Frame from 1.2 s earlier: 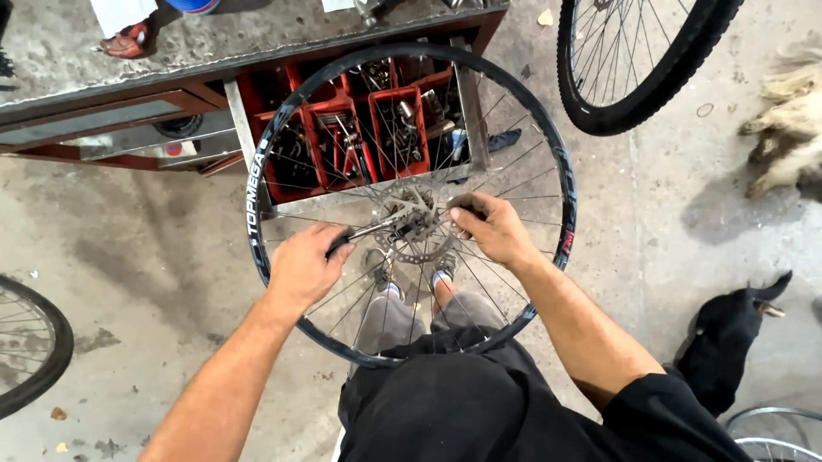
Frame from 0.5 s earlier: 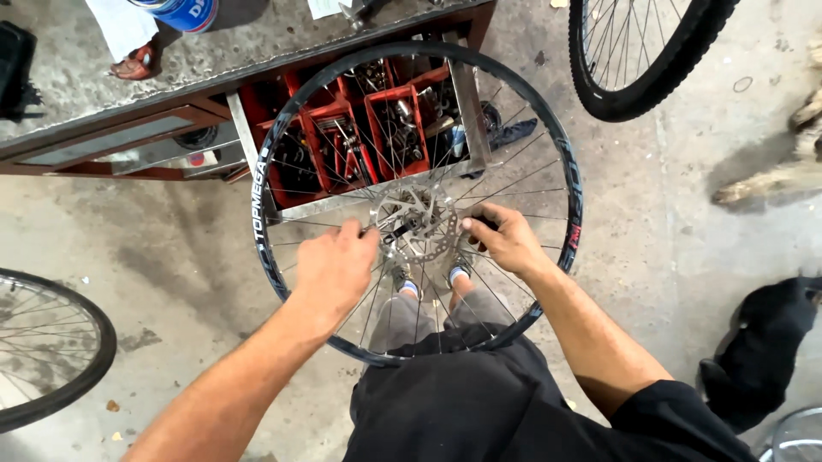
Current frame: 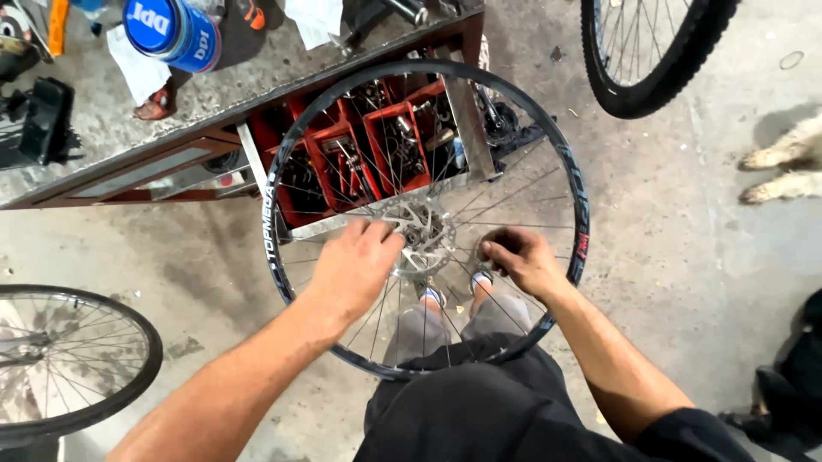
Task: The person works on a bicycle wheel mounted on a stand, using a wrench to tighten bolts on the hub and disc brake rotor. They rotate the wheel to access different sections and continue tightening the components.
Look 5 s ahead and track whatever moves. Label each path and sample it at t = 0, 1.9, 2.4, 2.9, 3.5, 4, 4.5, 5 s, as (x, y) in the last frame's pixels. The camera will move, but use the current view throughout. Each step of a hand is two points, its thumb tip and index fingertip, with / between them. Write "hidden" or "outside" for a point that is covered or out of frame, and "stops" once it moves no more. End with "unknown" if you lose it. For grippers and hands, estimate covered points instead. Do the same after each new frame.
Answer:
black tireless bicycle wheel with disc rotor: (424, 222) (449, 208) (466, 222) (425, 248) (421, 247) (417, 247) (400, 247) (400, 247)
metal wrench with black handle: hidden hidden hidden hidden hidden (359, 240) (374, 293) (371, 319)
right hand: (482, 244)/(482, 244) (517, 255)/(502, 247) (502, 302)/(498, 294) (477, 319)/(478, 307) (449, 296)/(449, 277) (438, 264)/(444, 248) (427, 291)/(433, 273) (417, 313)/(417, 300)

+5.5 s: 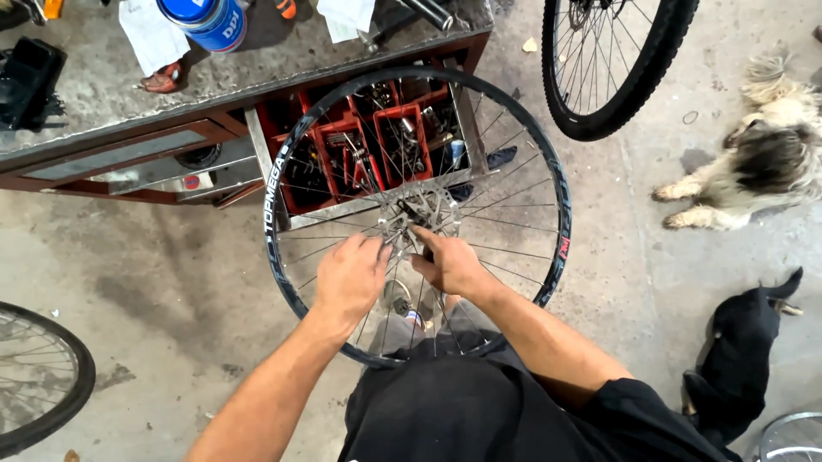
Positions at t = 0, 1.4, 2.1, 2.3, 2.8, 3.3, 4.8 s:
black tireless bicycle wheel with disc rotor: (417, 217) (455, 209) (461, 226) (450, 224) (422, 227) (416, 222) (431, 213)
left hand: (391, 252)/(381, 251) (415, 236)/(413, 235) (427, 225)/(394, 228) (405, 229)/(406, 224) (403, 237)/(397, 235) (416, 232)/(403, 238) (399, 236)/(385, 239)
right hand: (409, 263)/(411, 231) (454, 257)/(450, 245) (418, 246)/(408, 230) (404, 240)/(398, 206) (394, 246)/(384, 217) (407, 245)/(396, 223) (444, 210)/(442, 196)

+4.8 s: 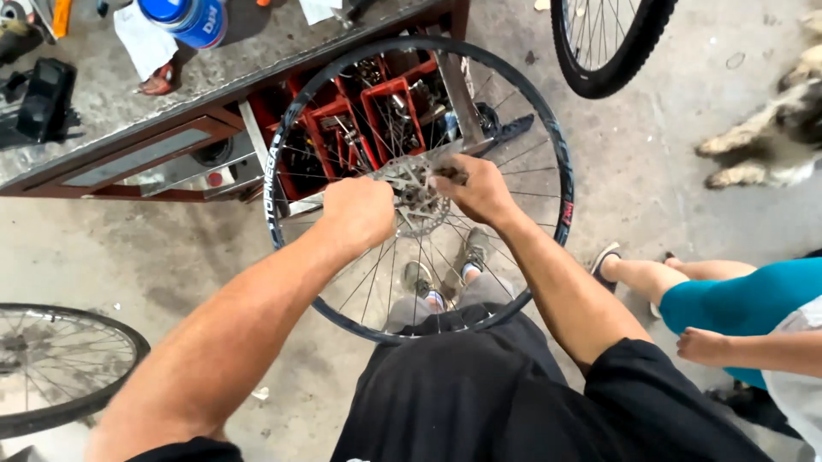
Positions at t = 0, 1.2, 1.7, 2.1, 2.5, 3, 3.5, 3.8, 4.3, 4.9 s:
black tireless bicycle wheel with disc rotor: (417, 191) (437, 184) (440, 182) (437, 183) (443, 183) (446, 185) (450, 187) stops
metal wrench with black handle: hidden (405, 211) (409, 208) (413, 208) (412, 202) (430, 209) hidden hidden hidden hidden
left hand: (388, 216)/(377, 221) (383, 227)/(373, 228) (409, 223)/(395, 233) (410, 223)/(396, 233) (405, 212)/(395, 218) (413, 217)/(412, 218) (411, 217)/(409, 205) (415, 220)/(411, 221) (412, 220)/(416, 211) (417, 218)/(394, 221)
right hand: (433, 188)/(432, 173) (409, 229)/(407, 214) (424, 233)/(416, 207) (426, 237)/(418, 210) (428, 236)/(421, 210) (430, 228)/(428, 209) (457, 223)/(453, 209) (456, 223)/(449, 213) stops

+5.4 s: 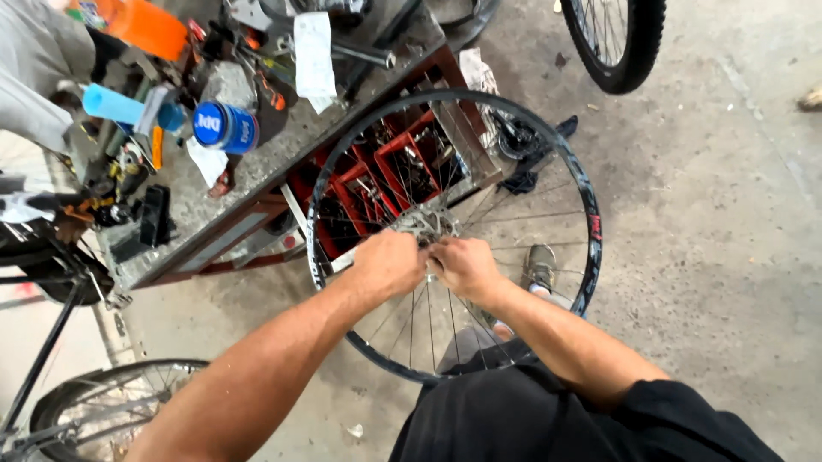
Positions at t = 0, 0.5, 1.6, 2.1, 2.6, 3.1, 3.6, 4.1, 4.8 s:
black tireless bicycle wheel with disc rotor: (451, 235) (448, 233) (432, 229) (439, 225) (438, 225) (437, 243) (452, 239) (446, 237) (444, 241)
metal wrench with black handle: hidden (412, 239) (395, 272) (403, 266) (411, 260) (408, 251) hidden hidden hidden
left hand: (426, 265)/(408, 272) (429, 247)/(419, 249) (416, 251)/(418, 280) (393, 242)/(404, 273) (428, 246)/(424, 258) (414, 261)/(412, 259) (442, 242)/(400, 254) (451, 247)/(427, 254) (431, 254)/(421, 259)
right hand: (429, 261)/(438, 263) (426, 262)/(433, 258) (435, 262)/(444, 263) (444, 255)/(450, 251) (443, 256)/(450, 255) (428, 257)/(439, 254) (422, 263)/(416, 256) (436, 250)/(438, 244) (432, 259)/(447, 248)

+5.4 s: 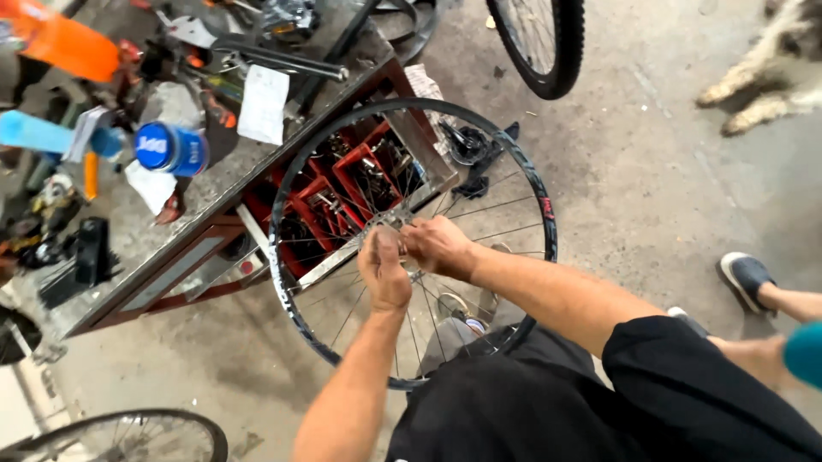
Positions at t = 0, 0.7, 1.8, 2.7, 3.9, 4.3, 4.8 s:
metal wrench with black handle: hidden (369, 245) (358, 240) hidden hidden hidden (394, 260)
left hand: (380, 231)/(401, 254) (397, 230)/(395, 262) (369, 209)/(383, 242) (391, 240)/(384, 240) (403, 255)/(395, 246) (386, 252)/(391, 243) (403, 225)/(414, 253)
right hand: (409, 257)/(421, 256) (419, 257)/(426, 250) (411, 242)/(418, 238) (399, 245)/(407, 239) (396, 240)/(405, 240) (397, 241)/(401, 240) (407, 246)/(413, 243)

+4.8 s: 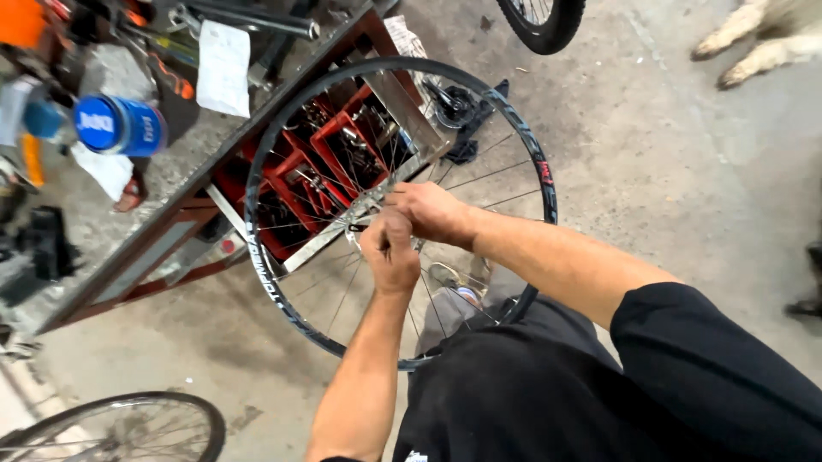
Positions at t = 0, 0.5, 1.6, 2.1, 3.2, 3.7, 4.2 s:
black tireless bicycle wheel with disc rotor: (401, 213) (377, 209) (371, 207) (379, 208) (375, 210) (397, 208) (399, 208)
metal wrench with black handle: (387, 246) (383, 234) (320, 220) (325, 218) hidden hidden hidden
left hand: (395, 208)/(408, 237) (413, 231)/(400, 255) (330, 191)/(347, 230) (334, 183)/(350, 224) (376, 228)/(358, 232) (386, 241)/(370, 219) (386, 247)/(368, 233)
right hand: (398, 223)/(405, 220) (398, 231)/(417, 225) (383, 227)/(391, 219) (395, 222)/(400, 214) (390, 225)/(391, 225) (389, 243)/(394, 230) (385, 235)/(390, 230)

